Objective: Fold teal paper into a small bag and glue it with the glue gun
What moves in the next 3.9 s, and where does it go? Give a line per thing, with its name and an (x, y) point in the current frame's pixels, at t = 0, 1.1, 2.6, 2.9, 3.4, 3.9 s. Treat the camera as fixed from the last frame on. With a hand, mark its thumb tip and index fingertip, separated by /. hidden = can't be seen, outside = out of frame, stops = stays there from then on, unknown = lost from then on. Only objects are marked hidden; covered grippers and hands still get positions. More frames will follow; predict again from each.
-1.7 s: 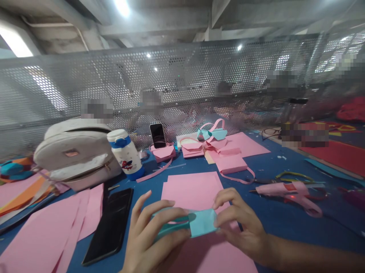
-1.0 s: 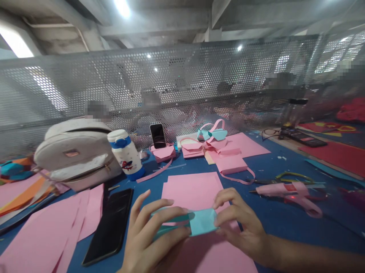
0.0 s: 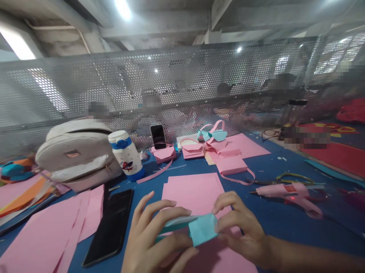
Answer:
left hand: (197, 240)/(194, 242) (179, 226)/(191, 235) (169, 230)/(173, 249) (171, 226)/(172, 242) (171, 229)/(173, 247) (173, 231)/(174, 245)
right hand: (222, 233)/(217, 233) (220, 231)/(216, 230) (216, 232)/(212, 226) (215, 229)/(212, 225) (215, 229)/(213, 224) (216, 226)/(211, 220)

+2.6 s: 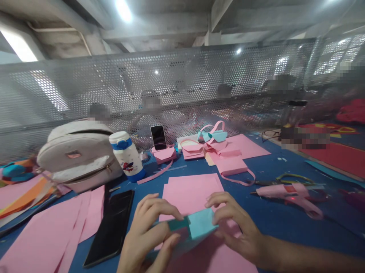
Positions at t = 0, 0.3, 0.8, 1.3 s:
left hand: (169, 230)/(174, 249) (172, 227)/(173, 242) (171, 229)/(174, 247) (173, 231)/(175, 245)

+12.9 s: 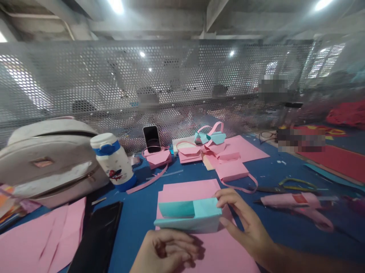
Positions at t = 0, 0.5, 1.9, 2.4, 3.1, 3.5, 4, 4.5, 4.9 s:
left hand: (199, 254)/(196, 245) (199, 251)/(199, 260) (192, 245)/(187, 254) (186, 238)/(191, 244) (180, 247)/(185, 256) (183, 249)/(185, 257) (189, 250)/(191, 255) (186, 241)/(186, 252) (187, 244)/(186, 240)

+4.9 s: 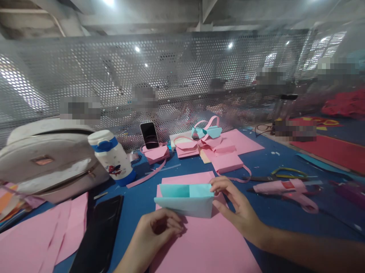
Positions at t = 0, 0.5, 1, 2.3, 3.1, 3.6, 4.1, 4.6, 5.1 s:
left hand: (183, 229)/(183, 226) (183, 230)/(189, 234) (185, 221)/(185, 230) (182, 224)/(175, 234) (181, 220)/(178, 232) (177, 214)/(179, 222) (181, 225)/(172, 237) (177, 221)/(167, 235) (187, 230)/(185, 234)

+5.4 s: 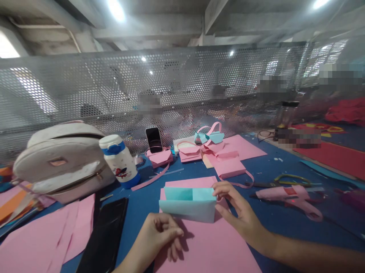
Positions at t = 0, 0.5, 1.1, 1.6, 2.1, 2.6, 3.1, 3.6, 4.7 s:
left hand: (186, 227)/(179, 239) (182, 218)/(185, 220) (187, 227)/(182, 232) (189, 229)/(199, 230) (187, 222)/(182, 243) (190, 237)/(193, 240) (186, 226)/(173, 230) (182, 216)/(180, 235) (185, 224)/(171, 230)

